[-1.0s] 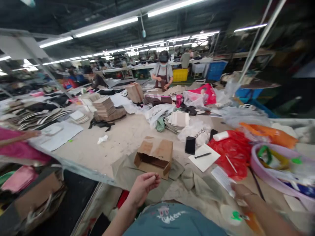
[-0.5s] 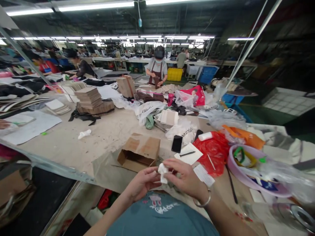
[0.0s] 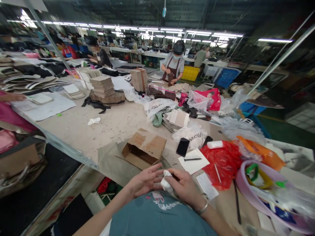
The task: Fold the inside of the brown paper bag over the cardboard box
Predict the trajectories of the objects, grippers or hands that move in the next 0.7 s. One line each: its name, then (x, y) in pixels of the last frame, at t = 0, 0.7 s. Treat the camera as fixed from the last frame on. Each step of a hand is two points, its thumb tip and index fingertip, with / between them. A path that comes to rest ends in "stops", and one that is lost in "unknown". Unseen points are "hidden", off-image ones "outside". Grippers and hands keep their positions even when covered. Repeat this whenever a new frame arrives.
crumpled white tissue: (167, 182) (172, 174)
right hand: (167, 176)/(165, 174) (174, 167)/(171, 167)

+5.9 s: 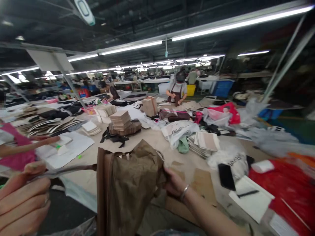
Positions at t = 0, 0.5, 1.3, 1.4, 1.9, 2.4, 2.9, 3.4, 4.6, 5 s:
brown bag with handles: (130, 188) (161, 180) (210, 194) (213, 192) (205, 181) (203, 170) (197, 180) (194, 186) (196, 181) (197, 180)
right hand: (163, 166)/(155, 168) (214, 158)/(210, 153) (217, 171)/(220, 155) (228, 163)/(229, 152) (245, 153)/(240, 151) (242, 227)/(236, 182) outside/(203, 223) (191, 168)/(189, 164) (191, 155)/(194, 156) (191, 154)/(193, 155)

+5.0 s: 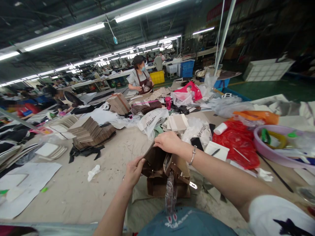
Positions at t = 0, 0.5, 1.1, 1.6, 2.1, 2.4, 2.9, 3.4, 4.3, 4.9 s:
brown bag with handles: (165, 166) (165, 164) (163, 164) (164, 164) (163, 162) (163, 162) (163, 163) (163, 162) stops
left hand: (144, 160)/(146, 158) (144, 159)/(146, 159) (146, 164)/(142, 153) (151, 146)/(152, 150) (151, 147)/(150, 152) (151, 149)/(152, 146) (158, 140)/(159, 144) (156, 140)/(158, 136) (161, 138)/(160, 140) (163, 138)/(163, 138)
right hand: (155, 144)/(158, 144) (153, 144)/(157, 143) (153, 144)/(156, 142) (153, 144)/(156, 140) (161, 137)/(162, 137) (161, 136)/(162, 137) (161, 137)/(163, 137) (168, 141)/(170, 136) (167, 146)/(170, 147) (177, 148)/(177, 150)

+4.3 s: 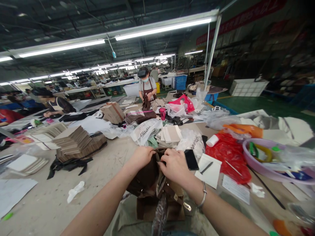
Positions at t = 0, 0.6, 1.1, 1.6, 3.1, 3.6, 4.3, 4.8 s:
brown bag with handles: (154, 179) (155, 177) (154, 177) (159, 169) (157, 179) (156, 181) stops
left hand: (154, 152)/(152, 154) (156, 152)/(156, 152) (152, 148)/(152, 151) (140, 149)/(138, 154) (152, 152)/(151, 153) (152, 152)/(151, 153) (153, 152)/(152, 153) (151, 153)/(151, 151)
right hand: (159, 162)/(162, 163) (170, 164)/(169, 166) (161, 191)/(174, 159) (178, 159)/(176, 141) (165, 158)/(165, 162) (162, 160)/(162, 152) (161, 155)/(163, 160) (155, 155)/(159, 157)

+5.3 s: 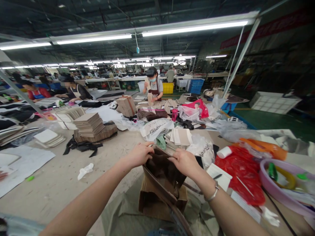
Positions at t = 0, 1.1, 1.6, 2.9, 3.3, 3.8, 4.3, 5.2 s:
brown bag with handles: (163, 176) (165, 179) (165, 180) (166, 173) (168, 176) (168, 177) (170, 175) (167, 180)
left hand: (151, 157)/(153, 156) (161, 152)/(159, 154) (162, 151)/(160, 152) (145, 155)/(156, 140) (161, 152)/(162, 152) (163, 148)/(162, 149) (163, 156)/(158, 137) (161, 153)/(160, 149)
right hand: (170, 157)/(173, 161) (171, 157)/(175, 163) (172, 156)/(176, 163) (172, 156)/(177, 160) (171, 156)/(176, 159) (166, 154)/(169, 152) (167, 148)/(170, 151) (171, 152)/(174, 155)

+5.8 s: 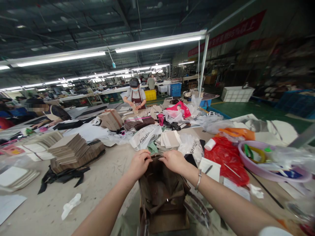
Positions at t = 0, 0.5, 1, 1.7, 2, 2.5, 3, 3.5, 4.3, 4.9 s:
brown bag with handles: (162, 187) (163, 187) (161, 185) (160, 183) (163, 182) (165, 180) (166, 180) (168, 180) (167, 178) (168, 176)
left hand: (151, 159)/(151, 161) (150, 158)/(151, 159) (151, 157)/(149, 158) (152, 165)/(153, 159) (155, 158)/(157, 155) (153, 155)/(155, 155) (154, 158)/(157, 153) (158, 157)/(162, 156) (156, 156)/(158, 156) (157, 153)/(159, 154)
right hand: (160, 158)/(165, 160) (158, 161)/(160, 157) (158, 158)/(161, 159) (160, 157)/(159, 158) (160, 156)/(159, 157) (161, 160)/(166, 160) (162, 159)/(166, 160) (161, 160)/(167, 159) (164, 157)/(163, 160) (165, 155)/(167, 156)

